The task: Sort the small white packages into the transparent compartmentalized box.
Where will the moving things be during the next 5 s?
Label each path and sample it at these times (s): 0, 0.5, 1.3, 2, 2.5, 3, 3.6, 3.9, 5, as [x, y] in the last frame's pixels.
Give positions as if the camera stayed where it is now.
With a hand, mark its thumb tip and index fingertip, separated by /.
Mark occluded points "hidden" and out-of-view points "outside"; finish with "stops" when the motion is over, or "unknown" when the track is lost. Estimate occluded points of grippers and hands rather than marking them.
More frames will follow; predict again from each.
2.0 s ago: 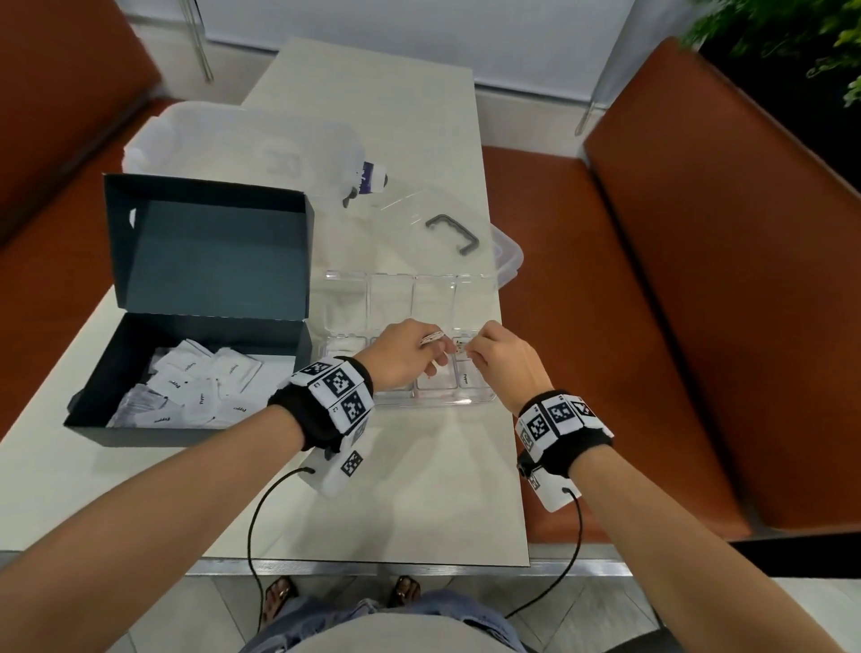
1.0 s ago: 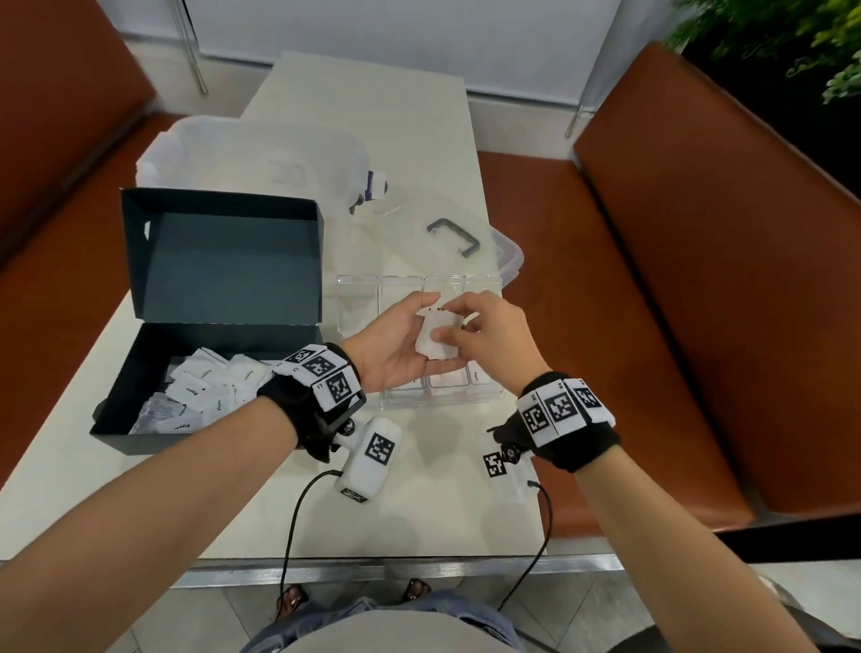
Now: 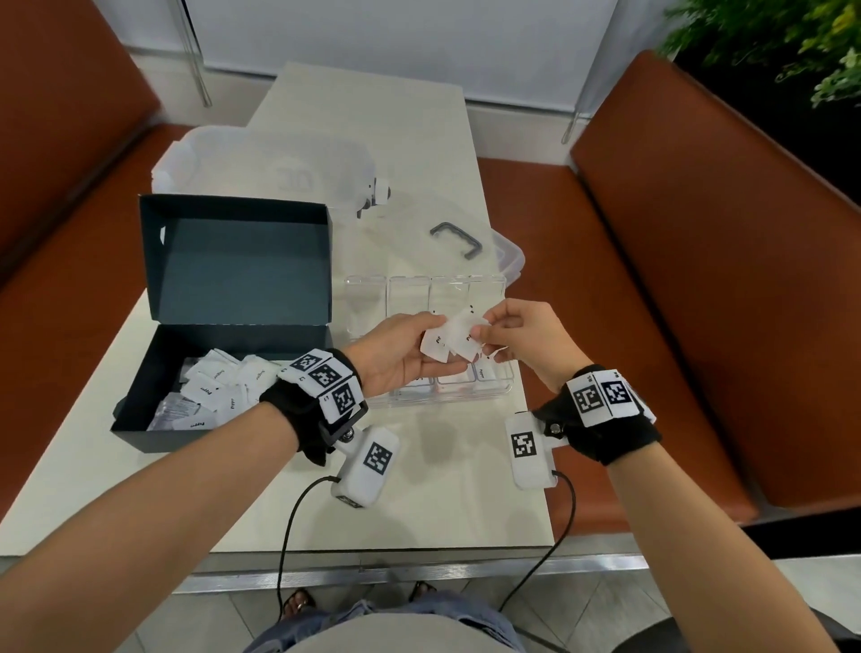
bunch of small white packets: [452, 338] [461, 343] [479, 331] [490, 353] [487, 360] [485, 367] hidden hidden hidden
bunch of small white packets: [226, 382] [226, 382] [226, 382] [226, 382] [226, 382] [226, 382] [226, 382] [226, 382] [239, 395]
left hand: [445, 321]/[462, 332] [460, 306]/[487, 335] [472, 330]/[474, 330] [481, 337]/[478, 333] [482, 334]/[475, 330] [488, 328]/[484, 329] [322, 293]/[329, 297] [211, 373]/[221, 363] [223, 403]/[226, 374]
right hand: [472, 333]/[482, 327] [467, 336]/[470, 322] [490, 317]/[488, 313] [501, 351]/[499, 346] [487, 356]/[481, 358] [499, 337]/[496, 339] [345, 249]/[330, 250] [260, 387]/[250, 368] [255, 426]/[255, 378]

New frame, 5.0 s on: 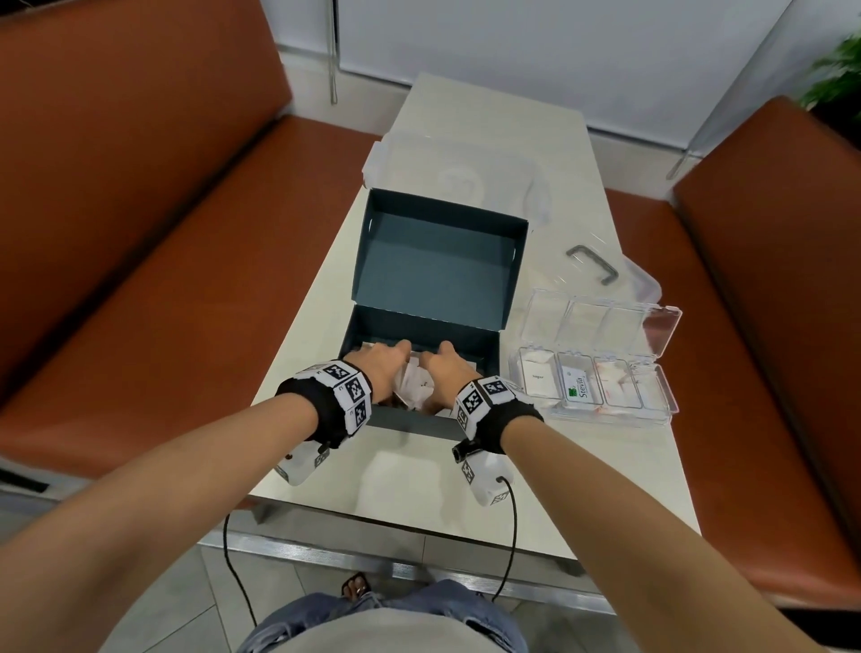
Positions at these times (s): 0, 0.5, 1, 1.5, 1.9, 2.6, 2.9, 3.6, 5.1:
bunch of small white packets: [414, 382] [420, 372] [438, 308] [517, 323] [564, 328] [637, 321] [605, 324] hidden hidden
left hand: [402, 388]/[402, 360] [408, 353]/[405, 352] [399, 279]/[410, 287] [536, 304]/[534, 304] [570, 315]/[574, 310] [639, 330]/[629, 324] [617, 337]/[607, 331] [522, 378]/[542, 371] [512, 388]/[531, 381]
right hand: [423, 414]/[420, 368] [437, 371]/[442, 368] [467, 308]/[466, 310] [512, 321]/[528, 325] [595, 326]/[587, 325] [649, 328]/[643, 324] [634, 320]/[628, 309] [565, 343]/[559, 344] [549, 344]/[540, 348]

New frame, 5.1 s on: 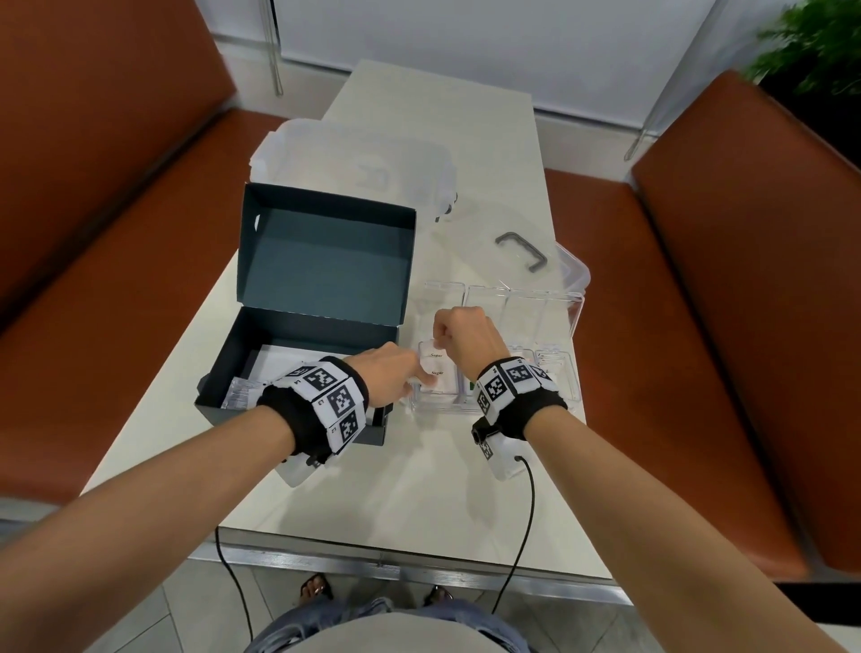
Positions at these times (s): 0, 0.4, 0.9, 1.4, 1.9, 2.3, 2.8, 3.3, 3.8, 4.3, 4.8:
bunch of small white packets: hidden [411, 322] [439, 307] [445, 315] [396, 315] [386, 325] [387, 325] [398, 321] [490, 301] [501, 319] [491, 328]
small white packet: hidden hidden hidden hidden [464, 333] [439, 368] [437, 372] [439, 373] [439, 373] hidden hidden
left hand: [407, 384]/[433, 376] [422, 335]/[433, 324] [454, 298]/[468, 294] [467, 319]/[473, 305] [405, 324]/[419, 307] [394, 330]/[410, 317] [396, 332]/[410, 318] [398, 307]/[415, 310] [507, 314]/[513, 305] [515, 325]/[525, 325] [504, 333]/[514, 335]
right hand: [450, 337]/[440, 341] [482, 309]/[462, 308] [450, 308]/[461, 292] [465, 312]/[464, 314] [484, 306]/[472, 308] [455, 341]/[433, 345] [435, 364]/[428, 351] [439, 349]/[432, 338] [512, 293]/[512, 291] [564, 359]/[560, 359] [554, 365]/[549, 362]

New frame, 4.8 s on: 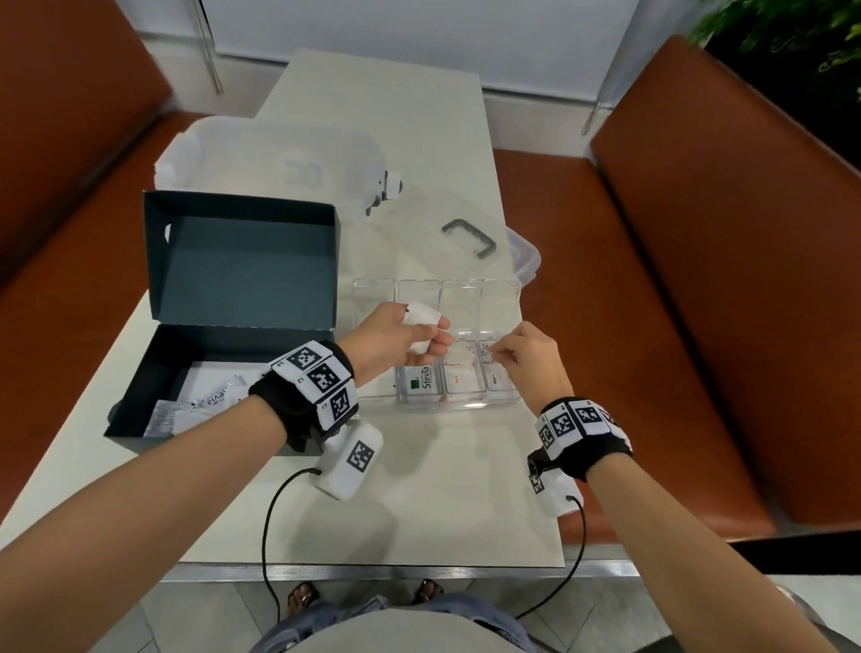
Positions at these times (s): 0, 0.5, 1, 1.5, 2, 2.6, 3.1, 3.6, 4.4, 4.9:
bunch of small white packets: [421, 323] [419, 331] [430, 310] [382, 350] [373, 368] [367, 375] [370, 368] stops
bunch of small white packets: hidden hidden hidden hidden hidden hidden hidden [232, 404] [239, 402] [230, 371]
left hand: [434, 328]/[446, 329] [432, 303]/[447, 321] [442, 326]/[445, 312] [375, 323]/[380, 314] [336, 318]/[350, 318] [335, 322]/[349, 324] [281, 323]/[294, 318] [207, 433]/[218, 389] [201, 405]/[199, 402] [136, 344]/[174, 308]
right hand: [498, 355]/[493, 351] [502, 343]/[493, 341] [443, 308]/[445, 299] [391, 340]/[393, 330] [390, 363]/[388, 353] [377, 381]/[372, 369] [363, 341]/[346, 345] [248, 424]/[239, 398] [246, 427]/[263, 404] [248, 371]/[256, 376]

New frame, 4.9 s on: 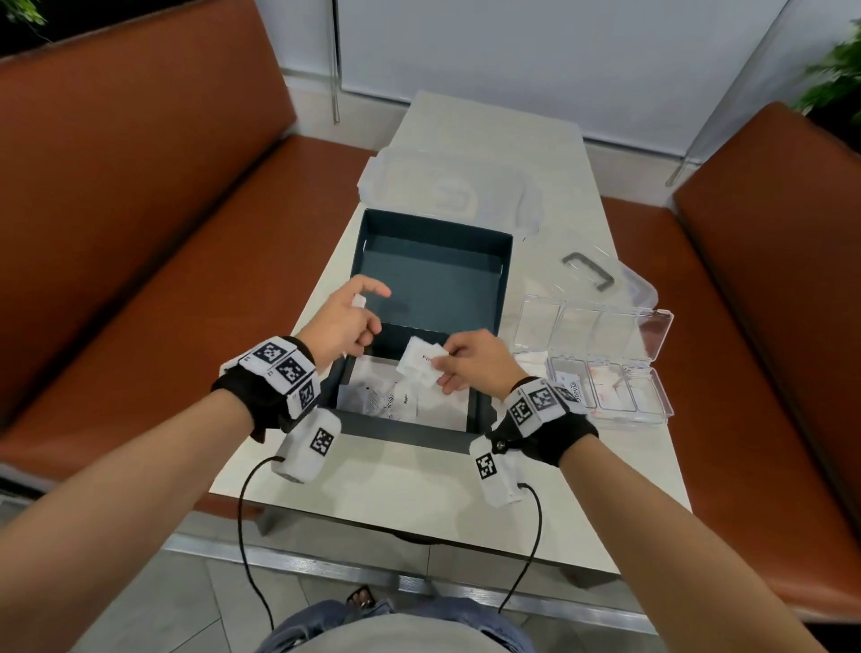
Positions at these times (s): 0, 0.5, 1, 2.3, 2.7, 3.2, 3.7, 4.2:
bunch of small white packets: [421, 361] [474, 325] [552, 330] [628, 339] [607, 340] [614, 351] [629, 350] [630, 358]
small white packet: hidden hidden hidden [682, 368] [654, 391] [642, 390] [662, 396] hidden
left hand: [354, 327]/[388, 301] [484, 272]/[515, 316] [565, 330]/[577, 318] [660, 342]/[650, 347] [635, 341]/[628, 347] [617, 329]/[637, 342] [632, 345]/[643, 337] [633, 337]/[640, 340]
right hand: [435, 363]/[443, 368] [487, 326]/[484, 327] [582, 327]/[583, 315] [672, 358]/[676, 353] [656, 388]/[658, 379] [643, 393]/[640, 391] [675, 340]/[671, 347] [643, 354]/[653, 337]

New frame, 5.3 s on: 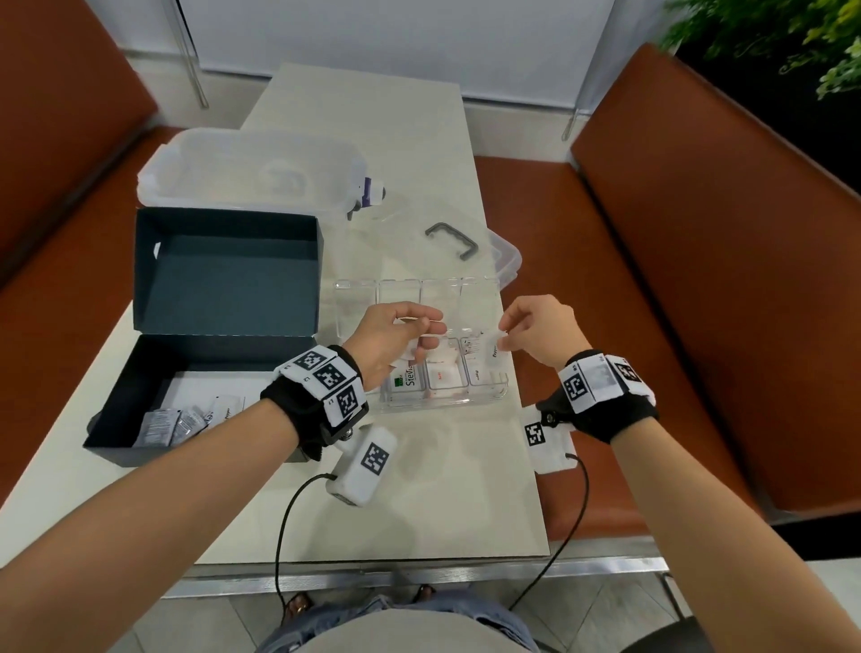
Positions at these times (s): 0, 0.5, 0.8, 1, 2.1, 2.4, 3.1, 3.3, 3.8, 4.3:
bunch of small white packets: [409, 345] [406, 355] [405, 353] [415, 346] [451, 326] [452, 326] [480, 362] [478, 365] stops
small white packet: [494, 349] [478, 367] [476, 370] [475, 366] [478, 372] [478, 372] hidden hidden hidden hidden
left hand: [426, 322]/[439, 322] [426, 323]/[438, 324] [424, 314]/[439, 320] [419, 334]/[443, 315] [433, 323]/[433, 314] [445, 327]/[446, 320] [436, 328]/[448, 325] [433, 333]/[446, 328] [433, 333]/[447, 329] [417, 330]/[431, 326]
right hand: [495, 343]/[502, 332] [480, 367]/[486, 356] [486, 353]/[478, 360] [486, 350]/[480, 354] [464, 325]/[463, 318] [456, 319]/[463, 315] [490, 346]/[486, 346] [492, 347]/[484, 347] [495, 358]/[479, 353] [483, 364]/[472, 368]

